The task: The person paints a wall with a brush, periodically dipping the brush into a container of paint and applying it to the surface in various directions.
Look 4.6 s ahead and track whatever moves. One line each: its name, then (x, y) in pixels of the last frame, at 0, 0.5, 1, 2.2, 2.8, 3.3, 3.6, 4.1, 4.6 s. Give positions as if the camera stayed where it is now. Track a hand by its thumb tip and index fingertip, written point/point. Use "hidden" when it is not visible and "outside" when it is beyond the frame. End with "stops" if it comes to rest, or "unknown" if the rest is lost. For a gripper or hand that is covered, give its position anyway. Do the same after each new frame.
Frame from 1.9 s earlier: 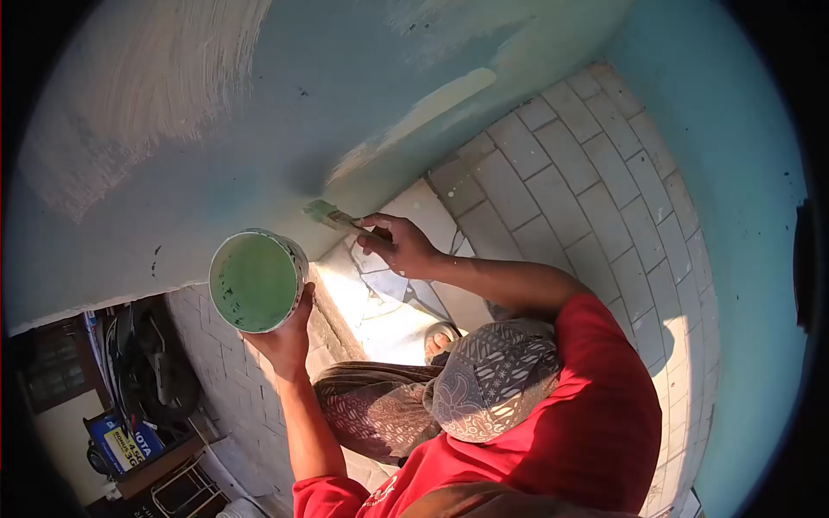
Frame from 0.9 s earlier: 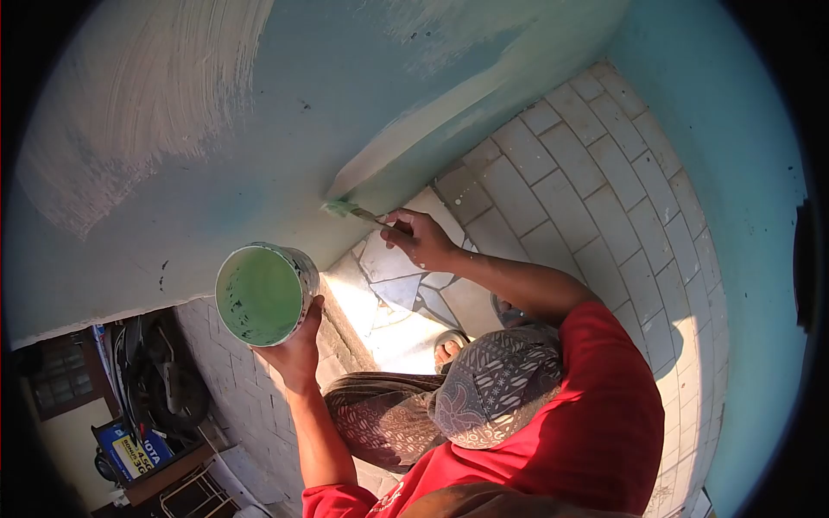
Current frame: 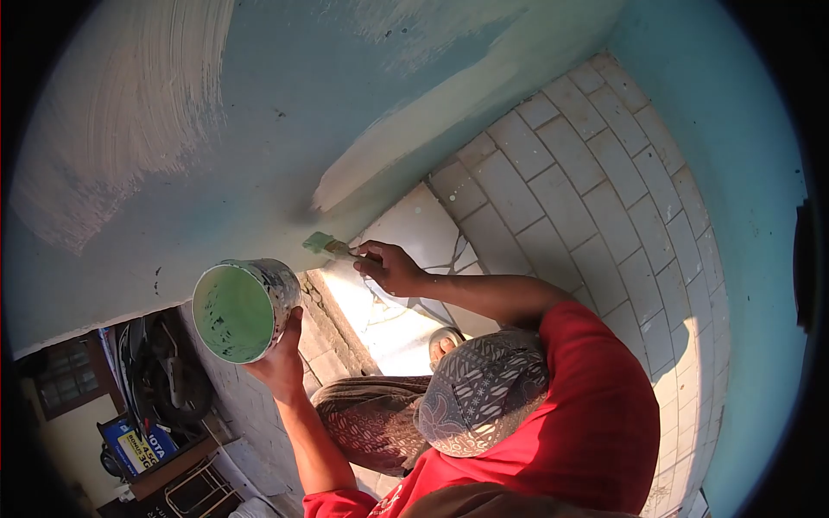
paint-stained container of green paint: (244, 310) (239, 313) (236, 330) (267, 336) (277, 332) (266, 340) (270, 335) (278, 325) (289, 299)
paintbrush: (338, 249) (550, 99) (354, 242) (465, 143) (333, 262) (538, 107) (417, 179) (552, 119) (370, 237)
left hand: (296, 309)/(248, 293) (291, 311)/(241, 296) (284, 332)/(233, 317) (312, 335)/(270, 321) (324, 331)/(278, 315) (312, 339)/(266, 325) unknown
right hand: (357, 265)/(359, 260) (549, 118)/(551, 115) (370, 254)/(368, 244) (479, 162)/(479, 158) (349, 277)/(350, 266) (526, 127)/(527, 126) (412, 203)/(420, 197) (546, 141)/(550, 136) (385, 249)/(383, 241)

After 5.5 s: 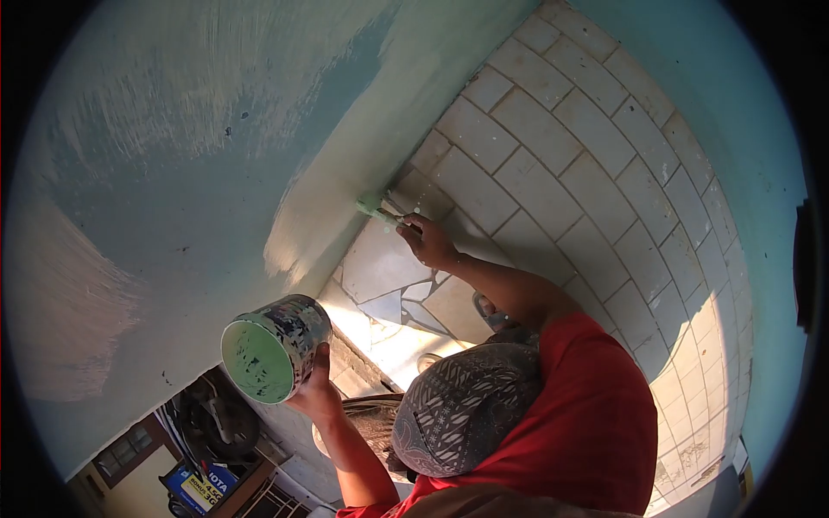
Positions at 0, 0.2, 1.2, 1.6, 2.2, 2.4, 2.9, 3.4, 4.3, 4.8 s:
paint-stained container of green paint: (275, 347) (270, 353) (263, 369) (261, 354) (239, 385) (241, 388) (243, 398) (247, 389) (244, 387) (240, 396)
paintbrush: (385, 214) (451, 124) (490, 81) (392, 195) (545, 25) (450, 86) (407, 136) (416, 109) (437, 47) (434, 52)
left hand: (323, 348)/(268, 337) (320, 353)/(264, 342) (309, 368)/(253, 361) (313, 355)/(248, 345) (283, 384)/(231, 378) (286, 388)/(232, 382) (285, 395)/(235, 389) (294, 386)/(238, 379) (295, 383)/(232, 376) (286, 392)/(228, 387)
right hand: (401, 228)/(404, 220) (463, 142)/(468, 138) (496, 100)/(500, 101) (405, 211)/(409, 206) (536, 43)/(538, 46) (446, 113)/(452, 110) (434, 148)/(430, 144) (417, 142)/(422, 135) (437, 81)/(443, 78) (476, 62)/(468, 61)

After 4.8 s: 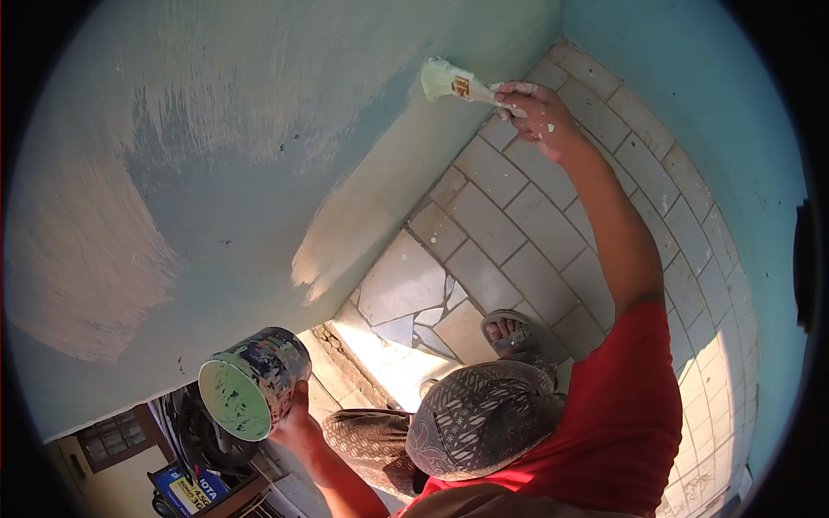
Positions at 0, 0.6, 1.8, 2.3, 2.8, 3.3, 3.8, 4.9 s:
paint-stained container of green paint: (254, 382) (255, 382) (261, 376) (264, 369) (259, 376) (257, 372) (258, 381) (262, 404)
paintbrush: (466, 88) (336, 228) (341, 200) (367, 177) (464, 88) (328, 249) (541, 38) (541, 37)
left hand: (301, 384)/(242, 373) (303, 381)/(246, 370) (303, 375)/(262, 366) (304, 370)/(261, 358) (300, 376)/(257, 367) (298, 368)/(252, 362) (297, 379)/(255, 372) (310, 392)/(259, 389)
right hand: (500, 99)/(493, 98) (342, 268)/(351, 251) (372, 209)/(369, 200) (372, 218)/(379, 203) (491, 110)/(487, 101) (344, 285)/(345, 266) (536, 53)/(534, 48) (561, 79)/(558, 60)

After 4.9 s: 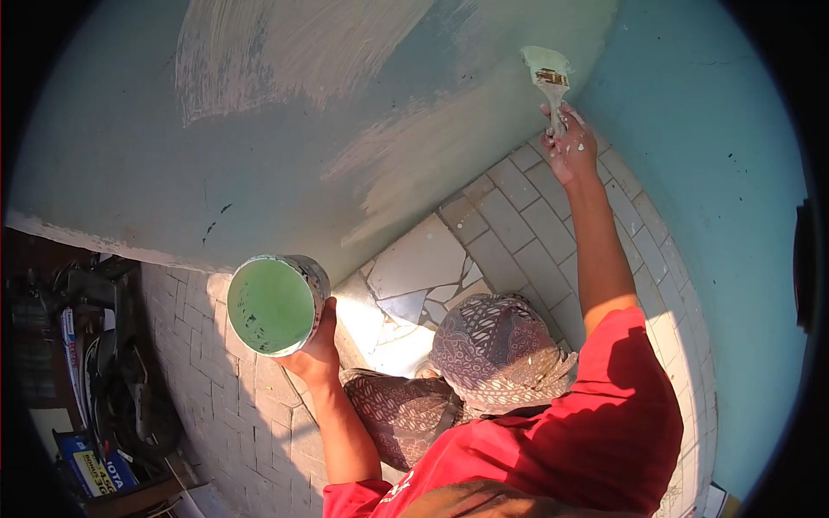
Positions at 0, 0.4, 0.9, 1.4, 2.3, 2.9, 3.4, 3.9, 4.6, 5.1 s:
paint-stained container of green paint: (278, 304) (264, 316) (257, 328) (263, 313) (266, 316) (264, 318) (259, 322) (293, 291) (262, 319) (268, 311)
paintbrush: (552, 85) (370, 165) (524, 75) (298, 225) (280, 210) (484, 17) (416, 64) (497, 28) (379, 113) (546, 3)
left hand: (335, 300)/(282, 286) (313, 304)/(268, 295) (309, 315)/(262, 310) (319, 299)/(269, 292) (322, 305)/(269, 295) (320, 308)/(269, 300) (311, 310)/(260, 306) (356, 298)/(308, 275) (318, 309)/(266, 300) (315, 302)/(270, 294)
right hand: (559, 108)/(558, 101) (361, 198)/(373, 181) (534, 98)/(534, 92) (326, 239)/(328, 217) (311, 228)/(311, 200) (477, 43)/(485, 36) (465, 81)/(457, 75) (535, 53)/(536, 43) (380, 140)/(384, 131) (535, 8)/outside

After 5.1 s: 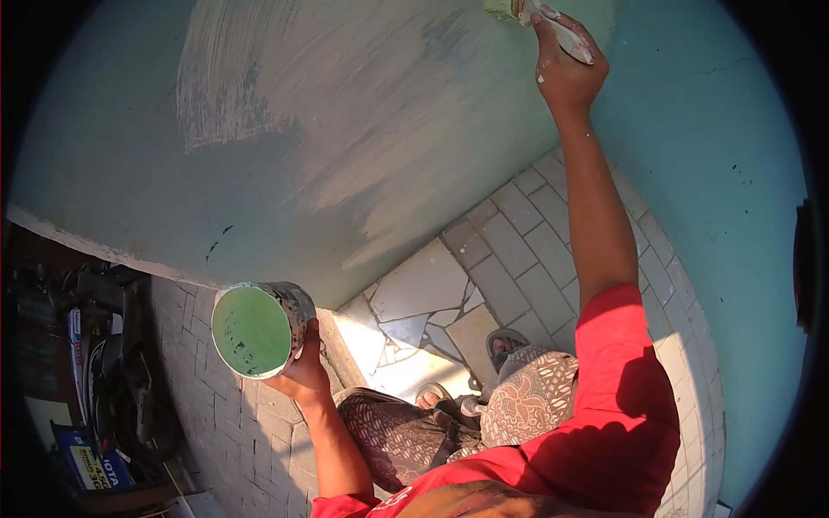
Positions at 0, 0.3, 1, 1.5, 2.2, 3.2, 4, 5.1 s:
paint-stained container of green paint: (262, 329) (269, 321) (248, 345) (233, 355) (259, 324) (247, 338) (250, 337) (247, 344)
paintbrush: (535, 17) (354, 126) (380, 34) outside outside outside (542, 21) (335, 233)
left hand: (309, 323)/(265, 313) (313, 315)/(268, 305) (296, 333)/(244, 328) (274, 342)/(221, 349) (304, 321)/(237, 328) (293, 326)/(227, 337) (292, 326)/(240, 323) (293, 333)/(248, 329)
right hand: (524, 23)/(530, 13) (361, 153)/(358, 144) (374, 47)/(376, 40) outside outside outside (535, 26)/(546, 22) (348, 256)/(346, 254)

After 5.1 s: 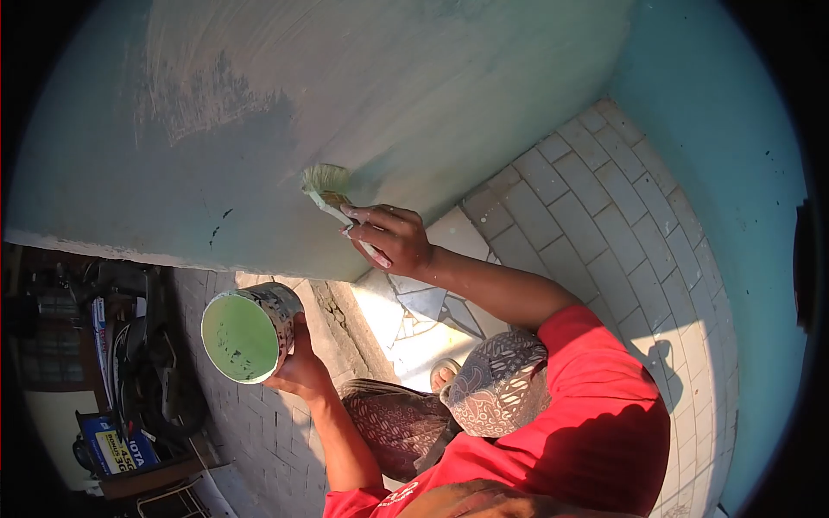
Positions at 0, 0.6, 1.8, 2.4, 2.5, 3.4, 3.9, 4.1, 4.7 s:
paintbrush: (339, 210) (481, 115) (396, 208) (518, 192) (499, 214) (411, 206) (396, 228) (357, 276) (479, 184)
left hand: (298, 317)/(252, 316) (297, 319)/(252, 319) (302, 316)/(266, 309) (293, 318)/(251, 310) (294, 320)/(253, 313) (313, 336)/(275, 317) (315, 325)/(268, 311) (317, 325)/(274, 311) (313, 324)/(266, 311)
right hand: (354, 233)/(351, 232) (475, 133)/(477, 130) (413, 227)/(412, 220) (546, 215)/(537, 209) (512, 233)/(503, 229) (427, 220)/(426, 212) (391, 251)/(399, 243) (376, 283)/(379, 274) (473, 201)/(480, 196)

